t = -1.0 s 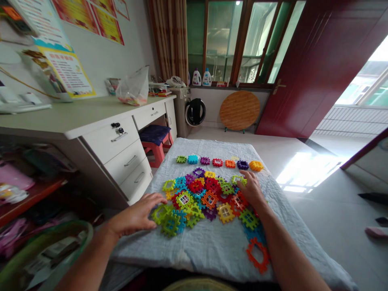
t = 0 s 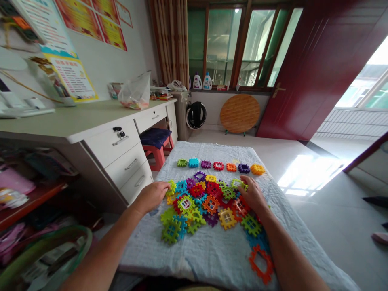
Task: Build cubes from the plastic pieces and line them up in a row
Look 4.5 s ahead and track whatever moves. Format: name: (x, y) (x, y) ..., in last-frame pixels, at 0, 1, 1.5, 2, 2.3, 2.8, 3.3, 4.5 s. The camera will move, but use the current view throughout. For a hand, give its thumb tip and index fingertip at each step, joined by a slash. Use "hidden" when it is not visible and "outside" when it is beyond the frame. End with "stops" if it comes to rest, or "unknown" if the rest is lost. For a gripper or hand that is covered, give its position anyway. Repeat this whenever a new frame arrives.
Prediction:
lime green open-frame piece: (172, 187) (171, 189) (167, 175) (172, 163) (173, 162) (175, 163) hidden (168, 161)
left hand: (167, 189)/(171, 191) (168, 195)/(179, 178) (167, 180)/(169, 174) (169, 168)/(174, 163) (169, 168)/(174, 163) (171, 167)/(178, 158) (180, 167)/(185, 163) (189, 168)/(195, 162)

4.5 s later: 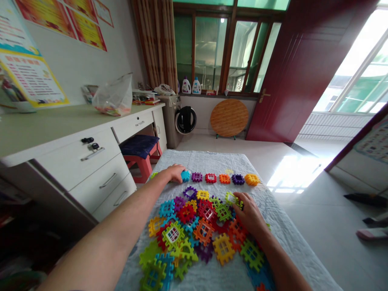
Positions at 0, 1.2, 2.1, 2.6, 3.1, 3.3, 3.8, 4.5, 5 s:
green window piece: (223, 212) (223, 212) (223, 212) (223, 212) (223, 212) (223, 212) (222, 210) (229, 211) (218, 206)
left hand: (179, 183)/(185, 174) (168, 183)/(174, 176) (154, 181)/(163, 174) (170, 192)/(179, 178) (175, 201)/(177, 193) (172, 201)/(173, 193) (174, 202)/(175, 195) stops
right hand: (236, 204)/(232, 195) (236, 204)/(232, 195) (235, 204)/(232, 195) (246, 199)/(243, 191) (236, 207)/(234, 195) (238, 203)/(236, 192) (226, 218)/(223, 203) (230, 201)/(227, 199) (220, 215)/(212, 197)

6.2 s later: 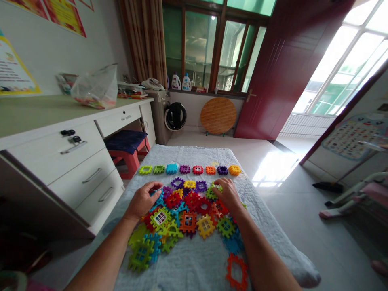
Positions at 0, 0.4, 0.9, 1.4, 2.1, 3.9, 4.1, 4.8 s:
green window piece: (212, 194) (212, 192) (205, 194) (203, 194) (196, 196) (162, 167) stops
left hand: (161, 191)/(162, 186) (162, 191)/(162, 186) (161, 191)/(163, 187) (184, 202)/(188, 187) (195, 203)/(201, 187) (156, 175)/(163, 167) (157, 175)/(162, 167) (159, 171)/(163, 157)
right hand: (214, 190)/(213, 186) (211, 199)/(209, 185) (204, 201)/(204, 184) (204, 204)/(202, 183) (202, 204)/(199, 187) (213, 194)/(208, 184) (212, 194)/(209, 184) (218, 188)/(216, 178)

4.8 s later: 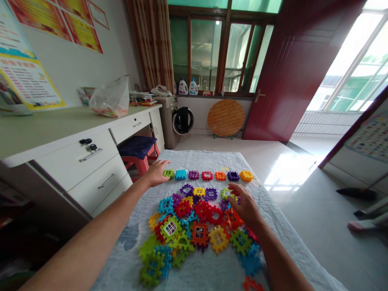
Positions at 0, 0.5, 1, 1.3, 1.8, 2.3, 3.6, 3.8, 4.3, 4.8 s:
orange open-frame piece: (253, 285) (253, 285) (253, 285) (253, 285) (253, 285) outside (231, 241) stops
left hand: (168, 177)/(171, 163) (150, 286)/(166, 218) (163, 274)/(173, 216) (164, 251)/(172, 214) (223, 287)/(232, 245) outside/(265, 288) (182, 199)/(182, 190) (166, 197)/(164, 188) (170, 202)/(171, 194) (167, 199)/(166, 194)
right hand: (230, 197)/(227, 186) (241, 194)/(240, 188) (239, 196)/(238, 190) (238, 194)/(238, 189) (240, 191)/(238, 187) (243, 189)/(240, 188) (233, 202)/(230, 197) (232, 199)/(230, 197) (230, 200)/(228, 195) (228, 212)/(221, 196)

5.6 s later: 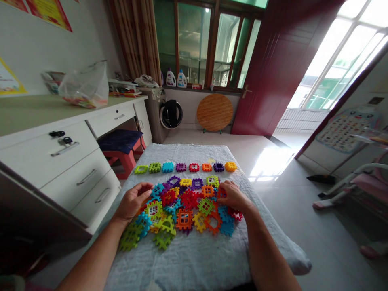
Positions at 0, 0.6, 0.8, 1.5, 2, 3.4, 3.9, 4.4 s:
small orange window piece: (208, 192) (208, 192) (208, 192) (205, 191) (210, 168) (207, 167) stops
right hand: (220, 200)/(220, 194) (217, 197)/(215, 185) (218, 197)/(217, 187) (203, 196)/(204, 188) (211, 175)/(208, 161) (208, 170)/(207, 155) (212, 182)/(208, 172) (221, 185)/(219, 175)

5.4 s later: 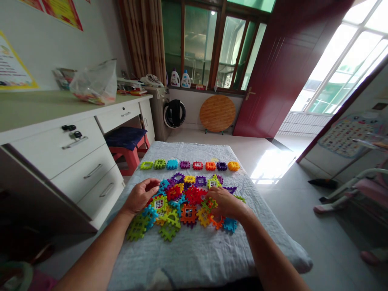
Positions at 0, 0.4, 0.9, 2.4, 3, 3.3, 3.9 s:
green window piece: (212, 203) (204, 195) (193, 188) (161, 161) stops
left hand: (160, 187)/(159, 183) (159, 187)/(160, 183) (184, 197)/(188, 177) (158, 169)/(164, 160) (166, 168)/(170, 157) (156, 204)/(162, 188) (144, 229)/(153, 201)
right hand: (213, 212)/(205, 204) (211, 197)/(206, 198) (200, 183)/(197, 182) (235, 175)/(234, 174) (235, 176)/(234, 175) (232, 178)/(231, 176) (215, 191)/(213, 179)

